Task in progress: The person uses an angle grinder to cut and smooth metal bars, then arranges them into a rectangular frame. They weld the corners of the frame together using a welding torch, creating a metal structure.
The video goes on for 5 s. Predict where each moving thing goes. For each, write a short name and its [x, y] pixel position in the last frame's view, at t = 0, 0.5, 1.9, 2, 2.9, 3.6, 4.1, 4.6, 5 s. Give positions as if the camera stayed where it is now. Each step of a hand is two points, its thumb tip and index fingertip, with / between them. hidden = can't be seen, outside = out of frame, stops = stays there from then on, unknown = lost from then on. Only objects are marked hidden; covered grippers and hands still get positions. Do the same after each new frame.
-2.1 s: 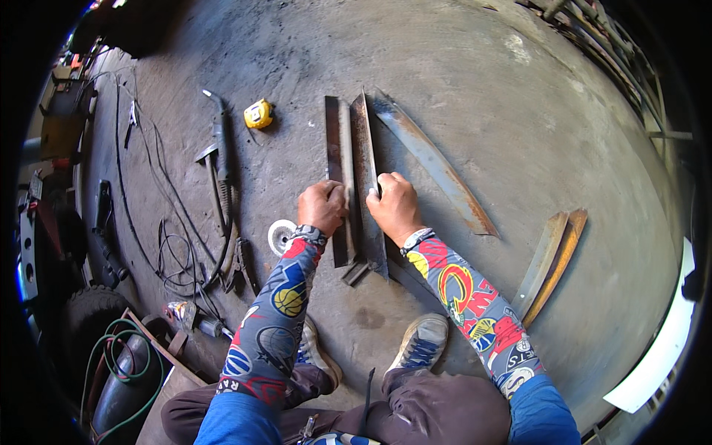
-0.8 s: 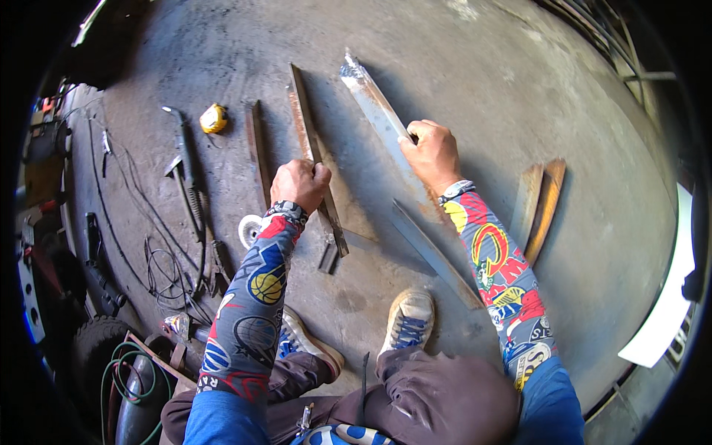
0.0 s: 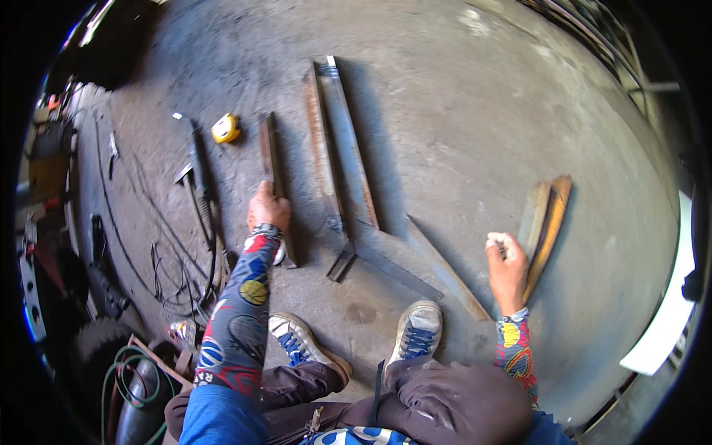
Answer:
long dark grey angle iron: [534, 228] [534, 228] [370, 139] stops
long orange rusty angle iron: [551, 234] [551, 234] [551, 234] [551, 234] [616, 290] [617, 221] [620, 244] [619, 304] [609, 274]
short dark brown angle iron: [274, 184] [306, 149] stops
short grey-brown angle iron: [447, 269] [447, 269] [447, 269] [447, 269] [447, 269] [447, 269] [479, 250] [474, 251] [549, 186]
left hand: [284, 195]/[274, 190] [339, 159]/[303, 170] [307, 275]/[310, 278] [299, 282]/[302, 288] [348, 274]/[344, 277] [425, 265]/[430, 251] [455, 256]/[458, 252] [471, 250]/[468, 248] [495, 234]/[495, 223]
right hand: [487, 242]/[488, 237] [472, 259]/[477, 253] [408, 133]/[413, 131] [451, 151]/[463, 141] [597, 262]/[607, 246] [578, 200]/[587, 209] [594, 227]/[599, 218] [635, 293]/[632, 272] [581, 272]/[591, 238]

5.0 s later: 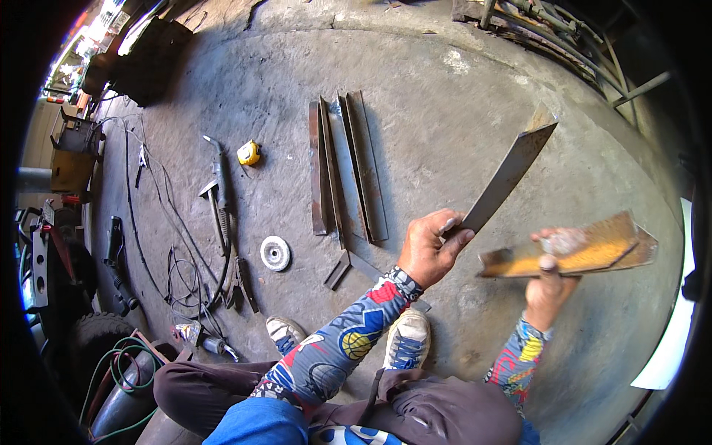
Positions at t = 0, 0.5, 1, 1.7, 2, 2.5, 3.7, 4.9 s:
long orange rusty angle iron: [573, 254] [556, 235] [550, 211] [505, 195] [519, 205] [528, 209] [427, 188] [427, 188]
short grey-brown angle iron: [501, 184] [505, 215] [499, 208] [471, 207] [424, 226] [326, 244] [325, 313] [306, 186]
short pale grey angle iron: hidden hidden hidden hidden [533, 227] [538, 241] [465, 191] [470, 215]
short orange rusty angle iron: hidden [540, 223] [537, 196] [488, 209] [423, 229] [324, 245] [333, 314] [315, 190]
left hand: [465, 236]/[464, 227] [452, 247]/[464, 236] [452, 240]/[460, 228] [446, 244]/[451, 192] [433, 240]/[437, 209] [355, 273]/[350, 256] [344, 323]/[328, 323] [322, 180]/[312, 186]
right hand: [546, 259]/[560, 233] [465, 256]/[493, 196] [465, 241]/[485, 197] [446, 247]/[463, 198] [488, 238]/[497, 211] [498, 241]/[509, 216] [462, 159]/[464, 173] [471, 193]/[479, 188]

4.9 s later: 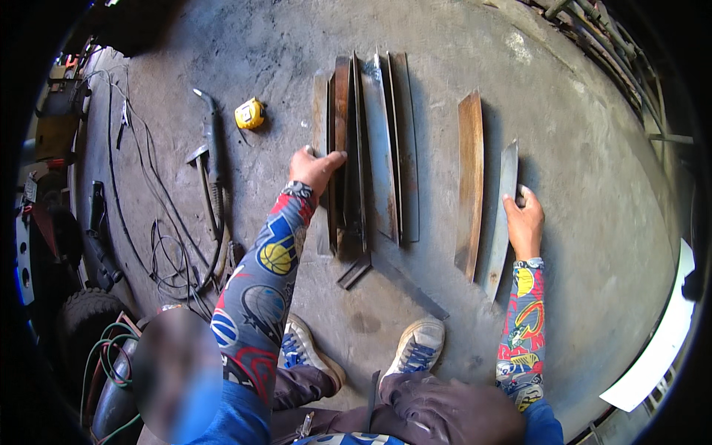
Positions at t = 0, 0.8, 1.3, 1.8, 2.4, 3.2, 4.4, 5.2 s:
short dark brown angle iron: [342, 128] [331, 183] [443, 229] [412, 247] [342, 293] [532, 229] [558, 223] [589, 225]
short grey-brown angle iron: [324, 165] [304, 188] [405, 220] [374, 247] [308, 289] [499, 213] [381, 208] [550, 236]
short pale grey angle iron: [504, 220] [508, 216] [515, 224] [529, 214] [525, 217] [537, 217] [585, 236] [596, 242]
short orange rusty angle iron: [330, 165] [306, 189] [401, 219] [370, 246] [304, 289] [509, 219] [378, 214] [560, 240]
left hand: [342, 154]/[326, 158] [317, 196]/[319, 182] [421, 254]/[424, 226] [389, 278]/[391, 247] [329, 329]/[326, 297] [483, 275]/[484, 239] [439, 260]/[433, 240] [528, 254]/[531, 184]
right hand: [509, 197]/[517, 191] [512, 215]/[521, 207] [522, 222]/[526, 217] [533, 215]/[541, 207] [453, 145]/[455, 147] [533, 220]/[538, 194] [537, 224]/[536, 214] [516, 264]/[555, 208]

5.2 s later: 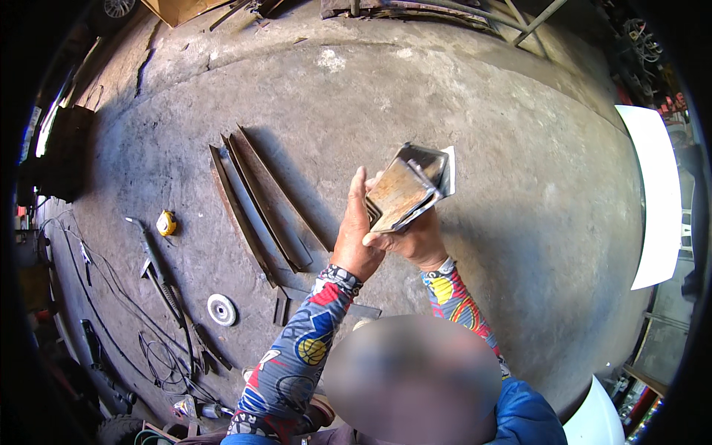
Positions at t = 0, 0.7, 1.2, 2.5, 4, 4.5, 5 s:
long rusty angle iron with dark tip: [239, 217] [239, 217] [239, 217] [239, 217] [282, 216] [290, 218] [290, 218]
long orange rusty angle iron: [281, 187] [281, 187] [281, 187] [281, 187] [338, 120] [344, 116] [344, 116]
short grey-brown angle iron: [398, 198] [438, 206] [408, 209] [475, 237] [440, 245] [450, 247] [404, 232]
short pale grey angle iron: [445, 172] [496, 193] [450, 204] hidden hidden hidden hidden
short orange rusty angle iron: [412, 195] [451, 200] [426, 205] [481, 234] hidden [464, 224] [464, 224]
metal try square: [306, 298] [306, 298] [306, 298] [306, 298] [306, 298] [319, 298] [305, 328]
left hand: [396, 225]/[357, 168] [369, 280]/[337, 221] [316, 322]/[313, 294] [239, 244]/[240, 255] [311, 214]/[316, 236] [291, 313]/[272, 305] [293, 324]/[284, 324]
right hand: [363, 240]/[386, 173] [418, 212]/[418, 191] [380, 215]/[395, 203] [481, 255]/[496, 235] [385, 143]/[391, 136] [470, 264]/[478, 258] [413, 242]/[421, 244]

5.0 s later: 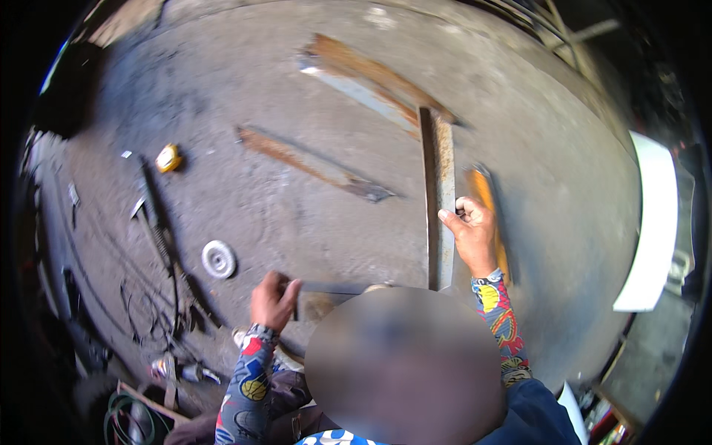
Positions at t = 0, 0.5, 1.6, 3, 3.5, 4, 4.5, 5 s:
long rusty angle iron with dark tip: [314, 165] [296, 158] [299, 143] [270, 140] stops
short grey-brown angle iron: [438, 198] [216, 183] [222, 175] [209, 189] [204, 202] stops
metal try square: [317, 287] [290, 286] stops
welding ground clamp: [196, 306] [196, 306] [196, 306] [196, 306] [196, 306] [196, 306] [199, 298] [208, 289]
left hand: [299, 282]/[288, 281] [224, 189]/[222, 194] [208, 200]/[204, 192] [204, 213]/[201, 211] [157, 255]/[154, 253] [237, 317]/[194, 308] [228, 321]/[201, 310] [233, 316]/[201, 306]
right hand: [441, 211]/[449, 214] [284, 150]/[293, 136] [308, 144]/[302, 132] [286, 137]/[277, 128] [328, 149]/[303, 116] [531, 313]/[533, 297] [462, 284]/[462, 263] [369, 172]/[363, 155]

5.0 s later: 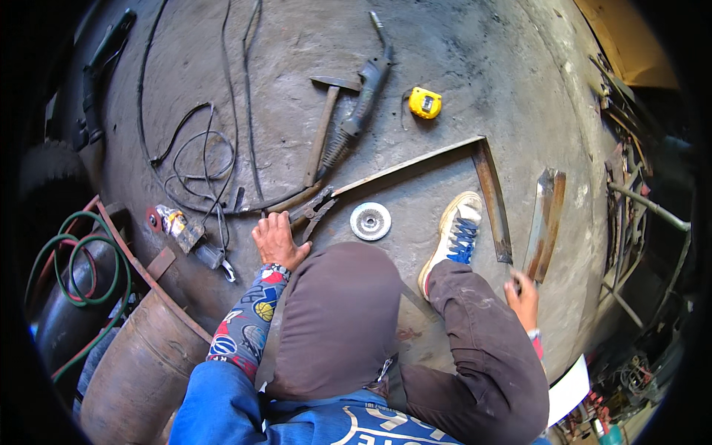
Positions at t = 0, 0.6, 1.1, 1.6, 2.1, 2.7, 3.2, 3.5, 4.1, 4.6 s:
long rusty angle iron with dark tip: [494, 200] [486, 187] [485, 181] [484, 182] [492, 196] stops
short grey-brown angle iron: [409, 167] [409, 167] [412, 161] [409, 161] [400, 159] [405, 165] [402, 161] [392, 165] stops
welding ground clamp: [314, 211] [335, 227] stops
left hand: [306, 244]/[283, 212] [302, 203]/[293, 184] [410, 160]/[403, 154] [406, 160]/[405, 152] [411, 161]/[403, 154] [464, 127]/[450, 122] [465, 123]/[439, 119] [447, 96]/[435, 111] [360, 136]/[347, 124] [346, 128]/[326, 111]
right hand: [507, 286]/[513, 273] [490, 192]/[500, 178] [493, 185]/[492, 174] [481, 181]/[490, 173] [452, 158]/[488, 156] [448, 157]/[489, 154] [448, 157]/[493, 153] [449, 157]/[494, 152] [450, 157]/[486, 155] [450, 157]/[484, 156]

